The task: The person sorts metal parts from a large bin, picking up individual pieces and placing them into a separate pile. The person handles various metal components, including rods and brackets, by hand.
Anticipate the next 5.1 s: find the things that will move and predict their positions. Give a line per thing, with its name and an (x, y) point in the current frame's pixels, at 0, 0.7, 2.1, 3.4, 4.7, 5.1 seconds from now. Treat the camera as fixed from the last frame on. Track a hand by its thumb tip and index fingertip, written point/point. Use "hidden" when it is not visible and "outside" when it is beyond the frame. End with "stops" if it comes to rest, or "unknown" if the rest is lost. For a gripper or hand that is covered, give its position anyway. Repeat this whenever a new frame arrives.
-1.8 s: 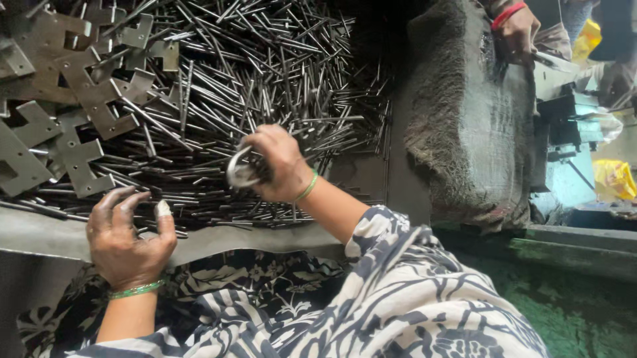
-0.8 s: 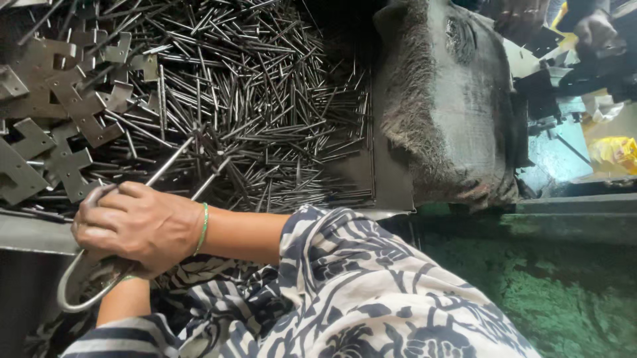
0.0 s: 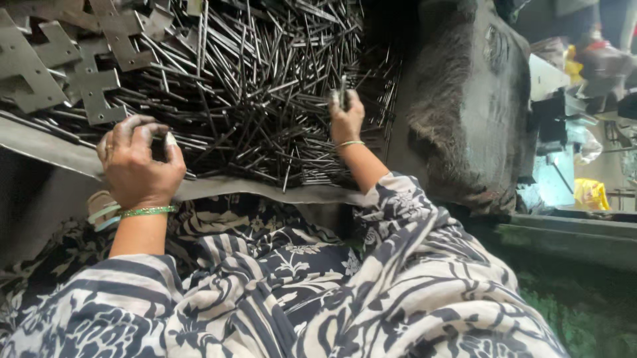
metal tongs: (342, 97) (242, 24) (282, 139) (260, 10) (293, 93) (187, 93)
left hand: (164, 142)/(162, 134) (163, 142)/(156, 128) (163, 139)/(156, 128) (168, 136)/(162, 123) (152, 129)/(147, 112) (132, 140)/(99, 107)
right hand: (332, 91)/(334, 99) (223, 30)/(214, 12) (267, 135)/(264, 123) (282, 48)/outside (325, 117)/(299, 57) (223, 110)/(158, 81)

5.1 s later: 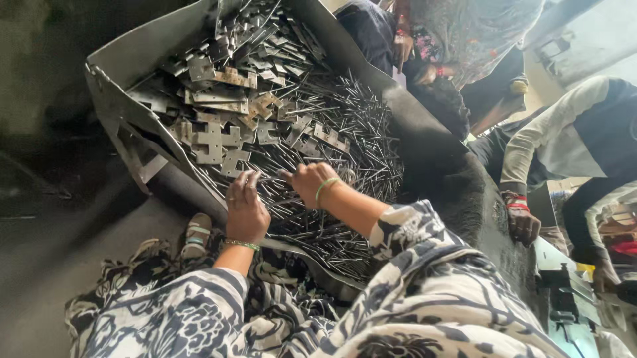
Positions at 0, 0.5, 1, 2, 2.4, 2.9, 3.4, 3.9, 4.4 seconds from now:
metal tongs: (294, 179) (326, 173) (361, 211) (397, 175) (319, 86) (272, 57) (284, 137) (297, 78) (298, 121)
bunch of notched metal hinge plates: (227, 114) (227, 114) (227, 114) (227, 114) (227, 114) (227, 114) (240, 101) (239, 101) (248, 112)
left hand: (255, 195)/(256, 170) (259, 195)/(261, 170) (257, 194)/(259, 175) (275, 188)/(269, 164) (271, 180)/(268, 161) (273, 182)/(269, 157) (274, 183)/(264, 155) (287, 179)/(269, 148) (287, 183)/(267, 153)
right hand: (311, 194)/(280, 169) (350, 193)/(330, 156) (371, 230)/(369, 202) (387, 202)/(390, 188) (314, 113)/(316, 108) (266, 84)/(284, 67) (296, 174)/(291, 137) (297, 90)/(310, 80) (310, 143)/(309, 125)

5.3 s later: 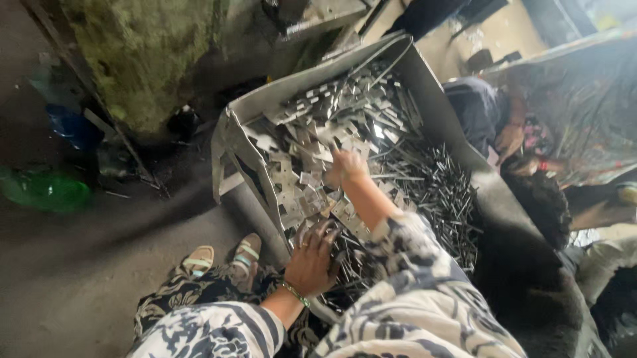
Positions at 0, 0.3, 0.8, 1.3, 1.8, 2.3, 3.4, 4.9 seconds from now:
metal tongs: (332, 154) (363, 220) (426, 213) (358, 153) (376, 251) (341, 180) (355, 253) (377, 244)
bunch of notched metal hinge plates: (314, 174) (330, 187) (346, 193) (328, 184) (341, 200) (328, 204) (354, 208) (363, 215)
left hand: (341, 255)/(336, 225) (339, 251)/(332, 221) (341, 254)/(337, 220) (350, 254)/(343, 220) (346, 252)/(339, 216) (347, 260)/(341, 224) (337, 259)/(340, 218) (328, 299)/(329, 270)
right hand: (328, 172)/(336, 151) (376, 241)/(375, 208) (418, 247)/(430, 215) (356, 171)/(367, 159) (394, 279)/(385, 235) (355, 202)/(360, 174) (364, 285)/(376, 250) (377, 284)/(394, 254)

